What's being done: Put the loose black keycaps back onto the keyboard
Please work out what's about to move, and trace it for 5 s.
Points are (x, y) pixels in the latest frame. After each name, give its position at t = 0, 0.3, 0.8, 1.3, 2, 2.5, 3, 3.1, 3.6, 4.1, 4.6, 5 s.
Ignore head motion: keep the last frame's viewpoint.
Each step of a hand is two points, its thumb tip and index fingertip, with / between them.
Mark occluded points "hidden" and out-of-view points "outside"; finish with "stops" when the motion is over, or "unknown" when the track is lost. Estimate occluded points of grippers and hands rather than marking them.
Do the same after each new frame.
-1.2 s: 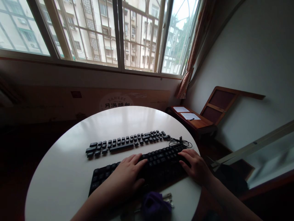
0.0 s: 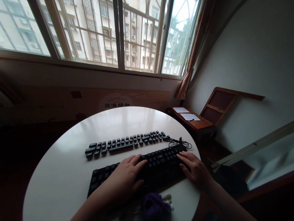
left hand: (140, 182)/(147, 162) (140, 182)/(147, 162) (140, 182)/(147, 162) (140, 182)/(147, 162) (140, 182)/(146, 162) (139, 183)/(146, 162) (140, 182)/(146, 162) (140, 183)/(147, 162) (140, 183)/(147, 163) (140, 184)/(147, 163) (139, 184)/(147, 163) (139, 172)/(144, 159)

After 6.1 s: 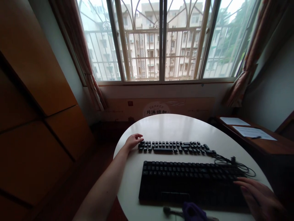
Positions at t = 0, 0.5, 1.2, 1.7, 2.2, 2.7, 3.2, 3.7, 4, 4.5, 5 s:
wide black keycap: (142, 142) (139, 138) (139, 138) (138, 147) (146, 178) (146, 177) (145, 176) (146, 176) (146, 177) stops
left hand: (143, 139)/(142, 137) (141, 135)/(140, 133) (140, 136)/(139, 134) (139, 147)/(139, 146) (145, 180)/(149, 180) (143, 180)/(148, 177) (141, 181)/(144, 173) (142, 181)/(144, 176) (142, 182)/(145, 178) (143, 180)/(147, 179) (144, 180)/(149, 178)
right hand: (241, 192)/(235, 183) (242, 191)/(236, 184) (251, 193)/(243, 186) (259, 194)/(248, 190) (255, 194)/(249, 190) (257, 197)/(250, 191) (258, 197)/(253, 192) (259, 196)/(253, 192) (258, 196)/(252, 191) (257, 194)/(251, 190) unknown

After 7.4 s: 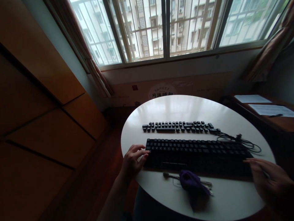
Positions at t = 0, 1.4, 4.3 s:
small black keycap: (150, 123) (150, 123) (149, 150)
left hand: (146, 153)/(149, 153) (144, 153)/(146, 147) (153, 151)/(154, 148)

